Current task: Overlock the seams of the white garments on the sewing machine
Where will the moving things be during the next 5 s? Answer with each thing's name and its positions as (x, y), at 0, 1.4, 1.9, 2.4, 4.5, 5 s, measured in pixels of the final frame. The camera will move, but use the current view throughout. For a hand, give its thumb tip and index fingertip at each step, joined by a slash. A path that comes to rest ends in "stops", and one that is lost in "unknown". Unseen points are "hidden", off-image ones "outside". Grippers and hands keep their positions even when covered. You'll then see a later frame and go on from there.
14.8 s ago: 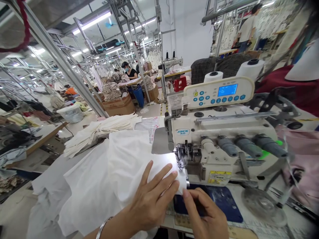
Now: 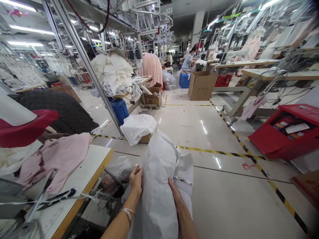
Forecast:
white garment fabric: (159, 185) hidden (149, 157) (157, 178) hidden hidden

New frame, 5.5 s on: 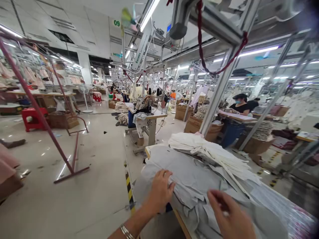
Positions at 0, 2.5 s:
stack of light grey fabric pieces: (192, 183) (186, 203)
left hand: (174, 182)/(175, 174) (166, 182)/(162, 174)

